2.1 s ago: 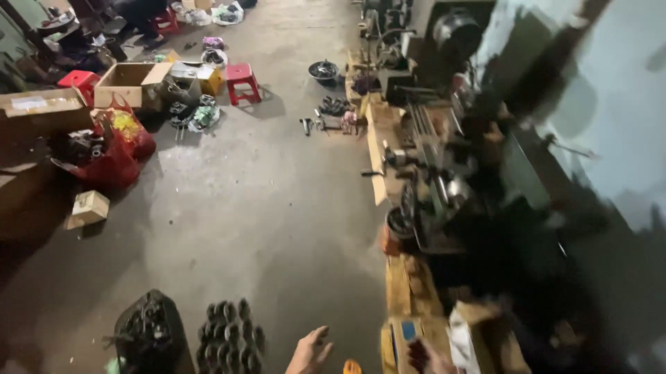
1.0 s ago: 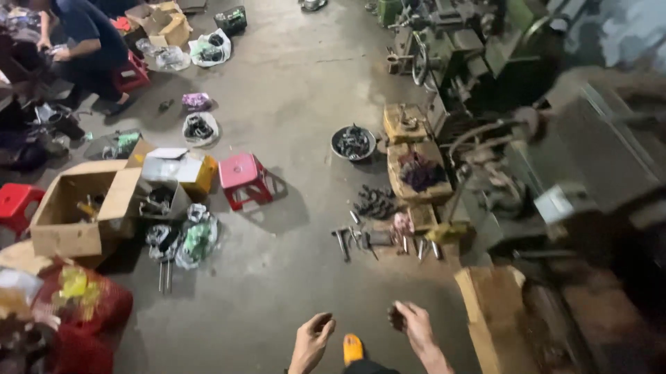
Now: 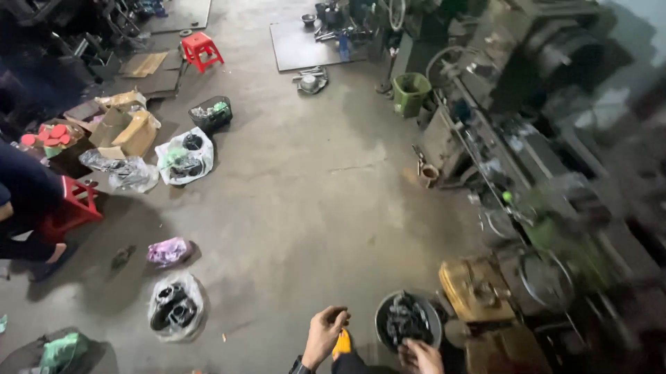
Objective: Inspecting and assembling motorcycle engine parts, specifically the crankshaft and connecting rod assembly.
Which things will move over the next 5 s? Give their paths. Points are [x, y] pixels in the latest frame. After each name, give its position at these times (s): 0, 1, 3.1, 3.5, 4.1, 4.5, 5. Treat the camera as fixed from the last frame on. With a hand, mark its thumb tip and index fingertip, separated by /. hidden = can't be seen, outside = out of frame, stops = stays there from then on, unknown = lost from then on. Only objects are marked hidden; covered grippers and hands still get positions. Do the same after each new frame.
left hand: [343, 314]/[346, 312] [269, 66]/[270, 56] unknown
right hand: [410, 338]/[404, 338] [289, 43]/[275, 45] unknown

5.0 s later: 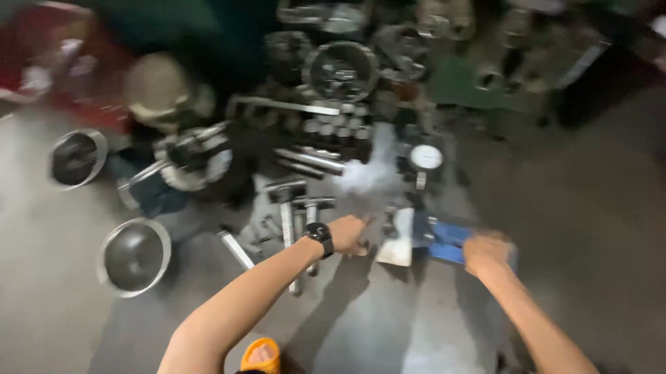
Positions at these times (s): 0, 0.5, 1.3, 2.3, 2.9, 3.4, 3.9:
crankshaft with connecting rod: [185, 156] [185, 156] [220, 191] [408, 221] stops
left hand: [365, 249]/[369, 208] [279, 240]/[286, 234] [258, 269]/[264, 262] [378, 215]/[381, 224] [378, 214]/[380, 222] [389, 225]/[389, 222] [385, 228]/[385, 225]
right hand: [466, 267]/[469, 246] [248, 209]/[250, 200] [208, 184]/[212, 172] [422, 218]/[429, 211] [417, 214]/[425, 207] [416, 209]/[422, 195] [419, 209]/[425, 195]

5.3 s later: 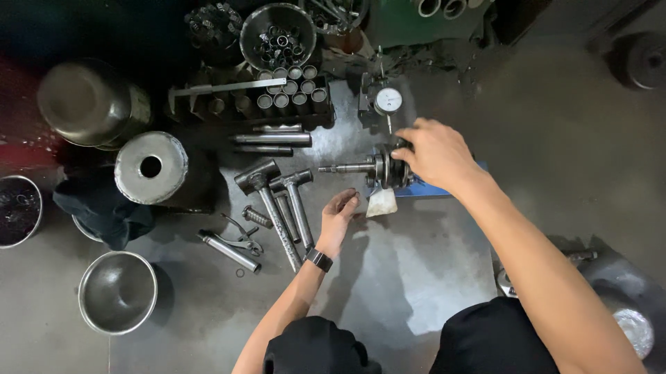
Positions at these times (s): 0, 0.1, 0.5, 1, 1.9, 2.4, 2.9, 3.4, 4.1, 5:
crankshaft with connecting rod: [387, 167] [387, 168] [388, 169] [369, 198] [316, 227] [320, 253] [303, 263] [298, 262] [219, 214] [138, 158]
left hand: [354, 199]/[354, 190] [352, 199]/[354, 191] [348, 205]/[350, 195] [341, 225]/[333, 177] [292, 260]/[316, 180] [349, 277]/[257, 234] [326, 286]/[275, 230] [333, 280]/[231, 238] [255, 242]/[206, 208] [293, 250]/[281, 233]
right hand: [396, 153]/[400, 133] [394, 157]/[399, 138] [393, 150]/[399, 137] [367, 178]/[385, 167] [360, 195]/[379, 179] [410, 206]/[406, 182] [403, 229]/[396, 206] [387, 235]/[385, 206] [183, 208]/[188, 194] [143, 155]/[101, 95]

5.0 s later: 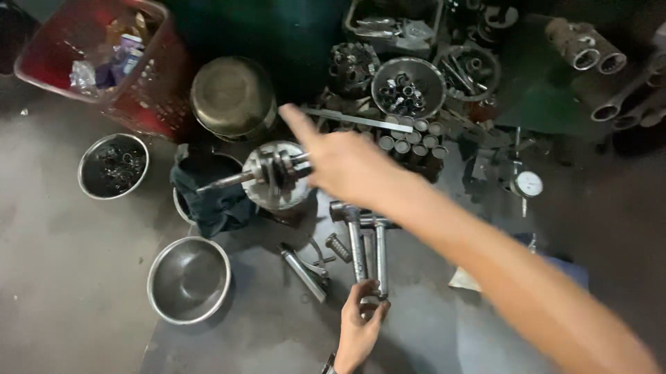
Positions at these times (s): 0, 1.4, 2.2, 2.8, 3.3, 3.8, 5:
blue truing stand with rollers: [531, 266] [528, 252] [489, 242] stops
left hand: [384, 302]/[373, 279] [451, 240]/[445, 213] [247, 190]/[240, 170] [255, 187]/[248, 165] [254, 186]/[248, 163] [255, 189]/[248, 164] [250, 188]/[243, 166]
right hand: [314, 177]/[305, 115] [515, 271]/[516, 238] [339, 287]/[330, 264] [308, 246]/[305, 238] [309, 245]/[306, 237] [308, 237]/[305, 229] [313, 237]/[312, 227]

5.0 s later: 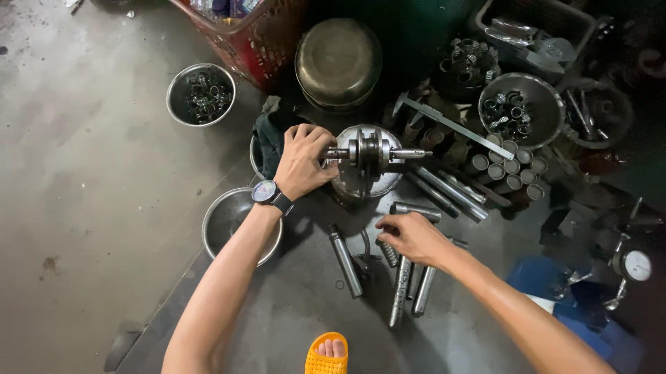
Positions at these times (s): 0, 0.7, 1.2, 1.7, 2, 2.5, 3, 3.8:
crankshaft with connecting rod: [368, 154] [369, 153] [369, 153] [355, 178] [368, 253] [389, 255] [383, 243] [41, 360]
left hand: [335, 167]/[337, 143] [272, 170]/[267, 147] [260, 251]/[236, 222] [361, 269]/[342, 234] [382, 299]/[362, 237] [390, 307]/[343, 237] [400, 289]/[379, 234] outside
right hand: [379, 237]/[378, 226] [384, 237]/[383, 225] [375, 214]/[373, 198] [361, 183]/[361, 170] [426, 226]/[425, 217] [470, 222]/[469, 212] [446, 231]/[445, 223] outside

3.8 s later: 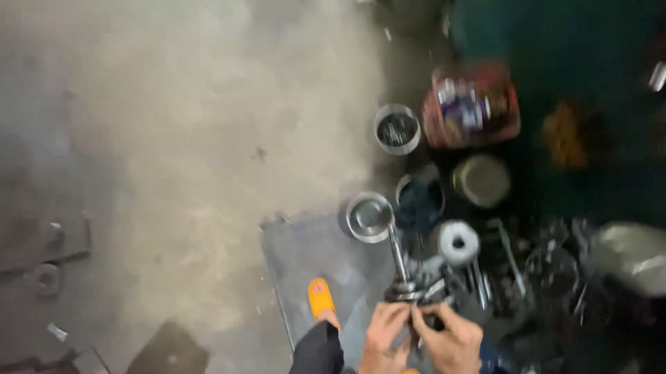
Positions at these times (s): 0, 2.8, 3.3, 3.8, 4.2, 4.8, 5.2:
crankshaft with connecting rod: [408, 292] outside outside outside outside outside outside
left hand: [409, 328]/[407, 308] outside outside outside outside outside outside

